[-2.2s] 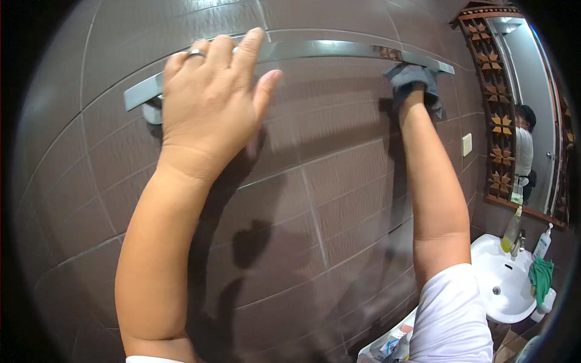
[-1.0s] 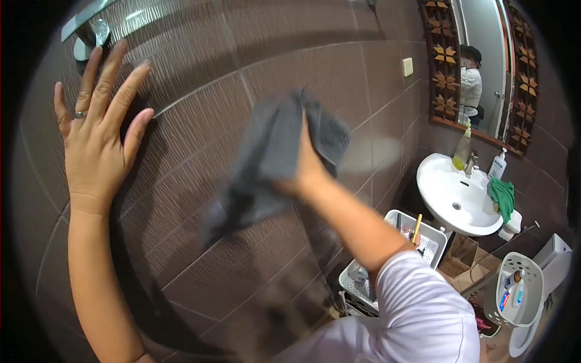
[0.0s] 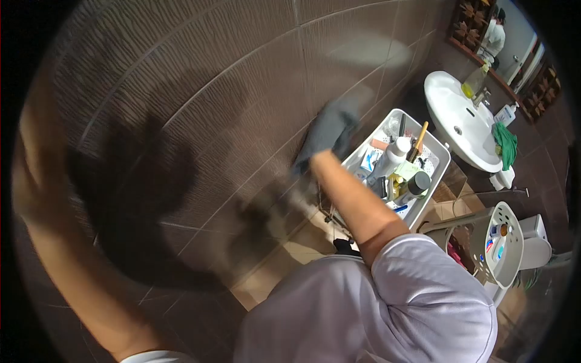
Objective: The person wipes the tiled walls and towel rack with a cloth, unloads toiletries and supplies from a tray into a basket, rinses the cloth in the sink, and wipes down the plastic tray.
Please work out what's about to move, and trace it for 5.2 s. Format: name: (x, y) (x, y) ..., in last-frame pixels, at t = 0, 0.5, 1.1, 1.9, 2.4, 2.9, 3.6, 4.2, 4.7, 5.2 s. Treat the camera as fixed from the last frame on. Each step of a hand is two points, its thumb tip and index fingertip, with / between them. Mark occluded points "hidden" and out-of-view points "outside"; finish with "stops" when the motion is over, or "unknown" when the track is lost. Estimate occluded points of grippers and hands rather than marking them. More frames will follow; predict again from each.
dark gray cloth: (329, 133) (288, 210) (345, 230) (279, 286) hidden hidden (348, 279) (365, 297) (386, 247) (387, 246)
right hand: (327, 118)/(332, 116) (289, 225)/(284, 214) (435, 205)/(431, 202) (437, 318)/(434, 318) (451, 333)/(446, 335) (454, 310)/(450, 312) (448, 302)/(444, 303) (474, 274)/(470, 276) (456, 181)/(455, 171) (443, 158)/(446, 152)

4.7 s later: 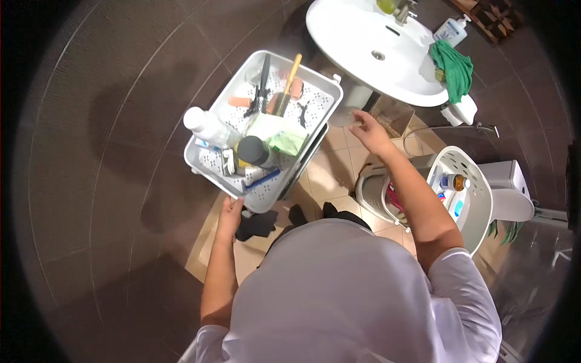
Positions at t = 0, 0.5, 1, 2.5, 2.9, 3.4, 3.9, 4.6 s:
dark gray cloth: (257, 224) (255, 224) (254, 227) (229, 237) (223, 210) (229, 211) (233, 215) (285, 222)
pair of round hairbrushes: (273, 91) (273, 91) (273, 91) (267, 105) (273, 70) (263, 102) (282, 69) (481, 161)
light green wipes pack: (278, 134) (278, 134) (278, 134) (278, 134) (278, 134) (272, 133) (272, 105) (450, 162)
left hand: (241, 195)/(232, 188) (241, 195)/(232, 184) (235, 201)/(227, 191) (208, 219)/(199, 211) (198, 196)/(192, 186) (202, 199)/(198, 188) (209, 199)/(206, 184) (277, 204)/(277, 185)
right hand: (349, 127)/(352, 112) (328, 97)/(341, 87) (336, 110)/(341, 91) (286, 91)/(271, 86) (296, 69)/(287, 55) (281, 118)/(280, 108) (296, 100)/(303, 87) (460, 171)/(460, 168)

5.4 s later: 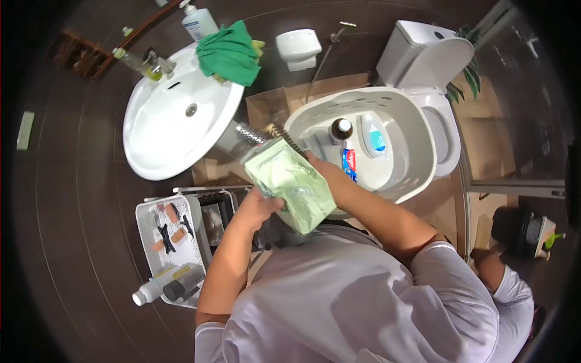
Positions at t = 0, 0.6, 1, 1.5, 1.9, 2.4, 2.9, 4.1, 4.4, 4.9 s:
dark gray cloth: (277, 236) (298, 242) (296, 241) (277, 249) (277, 249) (311, 215) (309, 213) (301, 212) (299, 216) (270, 215)
pair of round hairbrushes: (272, 141) (289, 138) (274, 140) (256, 151) (255, 151) (308, 131) (324, 154) (329, 159) stops
light green wipes pack: (290, 184) (300, 192) (291, 193) (268, 204) (271, 204) (330, 176) (319, 173) stops
brown bottle with white cap: (341, 129) (341, 129) (341, 129) (341, 129) (365, 120) (377, 112) stops
red and blue toothpaste tube: (349, 162) (349, 162) (349, 162) (349, 162) (381, 150) (389, 145) (389, 145) (388, 139) hidden hidden
small clear bottle with blue label: (375, 138) (375, 138) (375, 138) (375, 138) (386, 136) (398, 133) (398, 133) (398, 133) (397, 131) (394, 135)
clear plastic toothbrush cases: (318, 148) (318, 148) (318, 148) (314, 151) (348, 148) (367, 155) (367, 155) (367, 147) (373, 142) (365, 137)
left hand: (281, 202)/(284, 177) (280, 191)/(301, 174) (273, 193)/(294, 173) (249, 211)/(264, 180) (254, 211)/(266, 184) (326, 177)/(324, 163) (321, 168)/(307, 163) (299, 188)/(286, 167) (295, 193)/(282, 171) (260, 195)/(251, 180)
right hand: (301, 176)/(308, 158) (309, 201)/(307, 163) (313, 203)/(304, 164) (317, 182)/(307, 168) (364, 178)/(348, 169) (341, 152)/(318, 160) (330, 172)/(333, 153) (370, 164)/(376, 130) (381, 162)/(381, 131) (363, 161)/(364, 127)

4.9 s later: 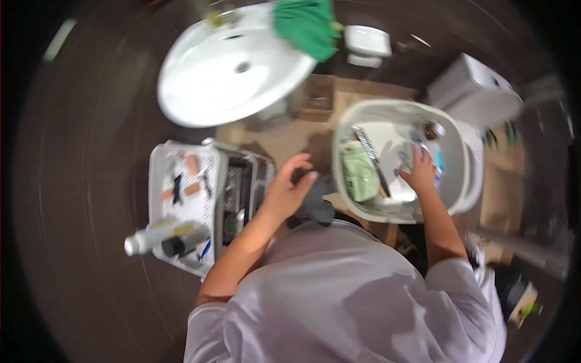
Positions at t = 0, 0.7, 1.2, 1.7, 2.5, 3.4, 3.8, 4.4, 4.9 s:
dark gray cloth: (315, 198) (219, 287) (223, 310) (248, 306) (252, 305) (220, 298) (207, 277) (199, 281) (208, 289)
gray spray can with black cap: (183, 242) (183, 242) (183, 242) (183, 242) (183, 242) (182, 243) (180, 230) (175, 240) (181, 222)
dark Dove soap box: hidden (183, 245) (183, 245) (183, 245) (183, 245) (183, 245) (180, 240) (180, 256) (184, 253)
left hand: (312, 174)/(306, 155) (196, 274)/(193, 267) (199, 310)/(200, 306) (238, 321)/(245, 328) (244, 320)/(249, 329) (201, 302)/(197, 299) (182, 258)/(172, 258) (176, 271)/(170, 270) (186, 276)/(175, 272)
right hand: (402, 174)/(413, 143) (208, 223)/(187, 217) (212, 223)/(191, 217) (202, 217)/(188, 214) (203, 225)/(195, 223) (194, 246)/(184, 239) (192, 235)/(181, 225) (191, 239)/(171, 236) (191, 222)/(175, 216)

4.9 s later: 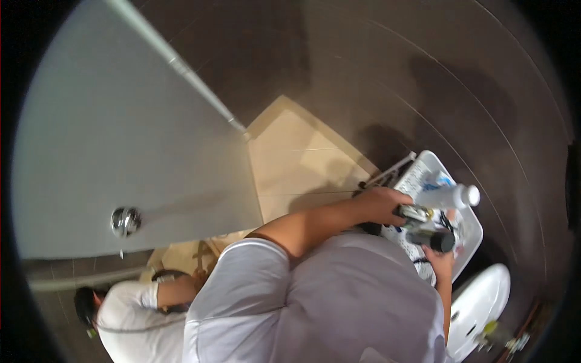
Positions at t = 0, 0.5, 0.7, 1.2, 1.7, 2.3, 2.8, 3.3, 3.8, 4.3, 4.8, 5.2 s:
dark gray cloth: (369, 225) (364, 238) (375, 238) (374, 229) (378, 233) (381, 235) (379, 231) (376, 236) (374, 244) (375, 236) (378, 247) (387, 305)
gray spray can with black cap: (432, 239) (433, 241) (437, 243) (437, 242) (439, 243) (447, 262) (434, 313) (427, 274) (384, 200) outside outside outside
dark Dove soap box: (411, 213) (399, 226) (412, 229) (419, 226) (419, 230) (408, 230) (402, 216) (419, 230) (408, 220) (398, 211) (409, 208) (419, 266)
small yellow bottle with gold cap: (417, 212) (417, 212) (417, 212) (417, 212) (421, 212) (421, 214) (422, 213) (421, 208) (429, 206) (422, 215) (429, 221) (440, 277)
left hand: (401, 222)/(411, 203) (395, 234)/(401, 213) (407, 236)/(413, 217) (404, 236)/(417, 217) (400, 238)/(416, 220) (407, 236)/(418, 221) (405, 233)/(414, 223) (408, 234)/(415, 216) (408, 227)/(413, 219) (405, 229)/(413, 220) (414, 238)/(419, 222) (417, 301)/(430, 282)
right hand: (424, 245)/(439, 228) (418, 249)/(438, 223) (421, 250)/(441, 224) (419, 246)/(430, 231) (416, 246)/(431, 229) (427, 258)/(443, 250) (428, 296)/(423, 296) (397, 268)/(432, 242) (355, 205)/(374, 174) outside outside outside

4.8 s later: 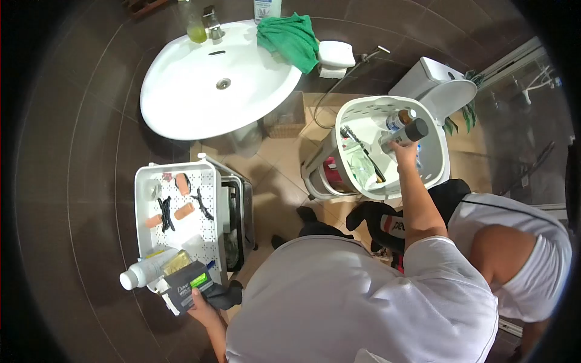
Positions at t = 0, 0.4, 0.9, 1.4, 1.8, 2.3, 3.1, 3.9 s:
dark gray cloth: (227, 295) (251, 263) (366, 167) (358, 167) (355, 174) (363, 176) (280, 183) (187, 282)
gray spray can with black cap: (405, 135) (393, 119) (399, 114) (390, 114) (361, 118) (361, 118) (361, 118) hidden
dark Dove soap box: (186, 287) (204, 259) (374, 135) (368, 130) (360, 142) (384, 155) (368, 144) hidden
small yellow bottle with gold cap: (174, 266) (187, 228) (369, 110) (360, 113) (354, 124) (388, 137) (377, 133) hidden
left hand: (192, 285)/(183, 280) (215, 258)/(195, 251) (376, 146)/(370, 128) (374, 138)/(362, 128) (359, 151)/(353, 137) (380, 164)/(377, 139) (270, 159)/(260, 146) (179, 279)/(161, 273)
right hand: (388, 139)/(405, 129) (379, 125)/(392, 117) (392, 133)/(396, 130) (377, 120)/(389, 113) (365, 141)/(374, 120) (385, 170)/(383, 136) (361, 147)/(378, 132) (217, 141)/(204, 126)

